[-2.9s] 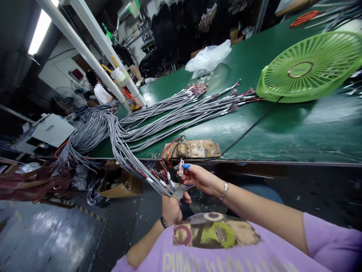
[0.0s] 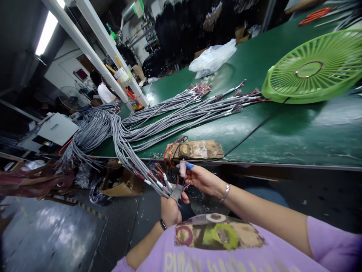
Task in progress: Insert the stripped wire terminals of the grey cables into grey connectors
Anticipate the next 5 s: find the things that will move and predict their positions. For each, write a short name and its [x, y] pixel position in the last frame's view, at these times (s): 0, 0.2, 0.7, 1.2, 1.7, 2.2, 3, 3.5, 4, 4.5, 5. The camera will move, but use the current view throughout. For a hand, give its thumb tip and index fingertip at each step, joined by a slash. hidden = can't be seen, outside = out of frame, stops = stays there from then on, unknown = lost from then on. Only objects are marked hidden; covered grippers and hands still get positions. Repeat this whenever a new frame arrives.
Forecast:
left hand: [180, 184]/[183, 193] [178, 181]/[181, 187] [180, 180]/[184, 186] [181, 185]/[184, 193] [183, 186]/[187, 195] [182, 183]/[187, 193] [183, 182]/[186, 190] [186, 189]/[189, 199] [188, 189]/[190, 200] [185, 190]/[188, 200] [186, 190]/[187, 198]
right hand: [185, 164]/[183, 168] [185, 164]/[182, 168] [183, 162]/[181, 167] [188, 162]/[181, 172] [184, 184]/[185, 188] [188, 166]/[185, 174] [185, 161]/[181, 170] [185, 184]/[190, 186] [183, 186]/[188, 187] [184, 184]/[189, 186] [184, 187]/[187, 189]

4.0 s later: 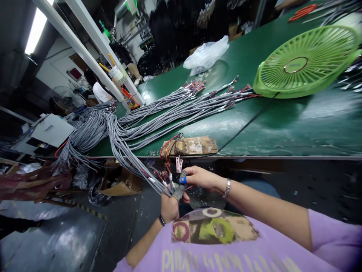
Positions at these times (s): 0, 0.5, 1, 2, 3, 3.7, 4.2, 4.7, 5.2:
left hand: [183, 184]/[186, 195] [181, 185]/[184, 195] [182, 185]/[184, 193] [177, 177]/[182, 186] [178, 176]/[182, 185] [179, 183]/[183, 193] [191, 189]/[190, 194] [179, 181]/[183, 185] [177, 185]/[182, 191]
right hand: [179, 181]/[184, 182] [180, 179]/[185, 181] [180, 182]/[183, 184] [181, 162]/[182, 170] [181, 156]/[178, 165] [184, 185]/[184, 186] [179, 184]/[184, 189] [181, 182]/[185, 183] [176, 181]/[181, 184]

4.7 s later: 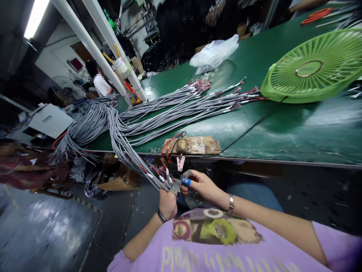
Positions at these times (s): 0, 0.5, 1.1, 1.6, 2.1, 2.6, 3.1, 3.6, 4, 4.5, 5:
left hand: [179, 179]/[183, 183] [177, 183]/[182, 189] [176, 182]/[178, 186] [175, 180]/[177, 184] [178, 183]/[179, 186] [184, 186]/[185, 196] [179, 179]/[180, 183] [181, 176]/[183, 181] [180, 181]/[181, 186] [181, 177]/[182, 181] [179, 180]/[181, 185]
right hand: [183, 181]/[186, 182] [177, 179]/[182, 183] [175, 178]/[177, 180] [175, 178]/[180, 181] [183, 169]/[180, 172] [177, 180]/[180, 181] [183, 158]/[179, 165] [181, 155]/[179, 161] [183, 159]/[179, 165] [181, 156]/[178, 162] [184, 155]/[177, 163]

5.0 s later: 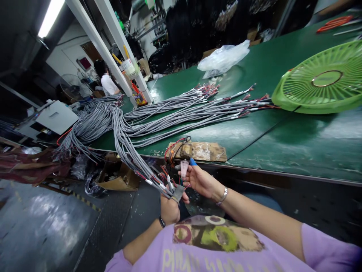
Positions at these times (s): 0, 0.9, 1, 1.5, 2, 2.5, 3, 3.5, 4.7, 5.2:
left hand: [182, 186]/[183, 191] [184, 183]/[186, 188] [183, 182]/[185, 190] [179, 183]/[182, 190] [182, 181]/[185, 188] [178, 189]/[181, 198] [187, 192]/[187, 201] [188, 193]/[189, 199] [185, 183]/[187, 188] [186, 185]/[188, 190]
right hand: [188, 160]/[181, 168] [187, 162]/[179, 167] [188, 162]/[182, 166] [186, 164]/[181, 168] [185, 162]/[183, 170] [183, 181]/[185, 186] [184, 187]/[187, 191] [180, 187]/[186, 190] [187, 163]/[184, 170] [188, 161]/[184, 169]

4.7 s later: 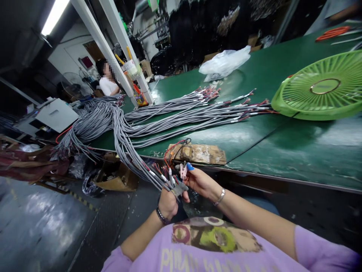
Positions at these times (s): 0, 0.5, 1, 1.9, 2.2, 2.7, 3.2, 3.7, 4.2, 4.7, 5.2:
left hand: [184, 185]/[186, 190] [185, 187]/[187, 192] [182, 187]/[184, 191] [184, 189]/[186, 194] [183, 188]/[185, 194] [180, 182]/[184, 189] [181, 182]/[185, 190] [185, 195]/[185, 206] [184, 197]/[184, 204] [182, 195]/[183, 206] [182, 193]/[184, 205]

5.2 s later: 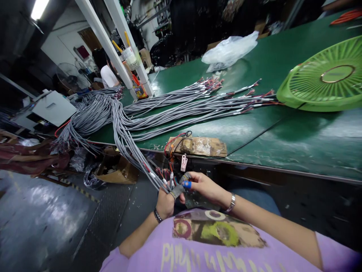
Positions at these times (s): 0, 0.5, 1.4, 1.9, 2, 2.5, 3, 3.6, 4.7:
left hand: [182, 184]/[184, 196] [181, 185]/[183, 192] [181, 184]/[183, 194] [179, 182]/[182, 192] [181, 183]/[183, 193] [188, 189]/[185, 198] [186, 187]/[184, 194] [183, 186]/[182, 193] [186, 187]/[185, 195]
right hand: [184, 184]/[185, 185] [190, 173]/[191, 174] [184, 182]/[185, 178] [183, 183]/[185, 182] [182, 182]/[185, 184] [192, 178]/[192, 178] [184, 185]/[188, 187] [189, 179]/[191, 180] [183, 185]/[186, 187]

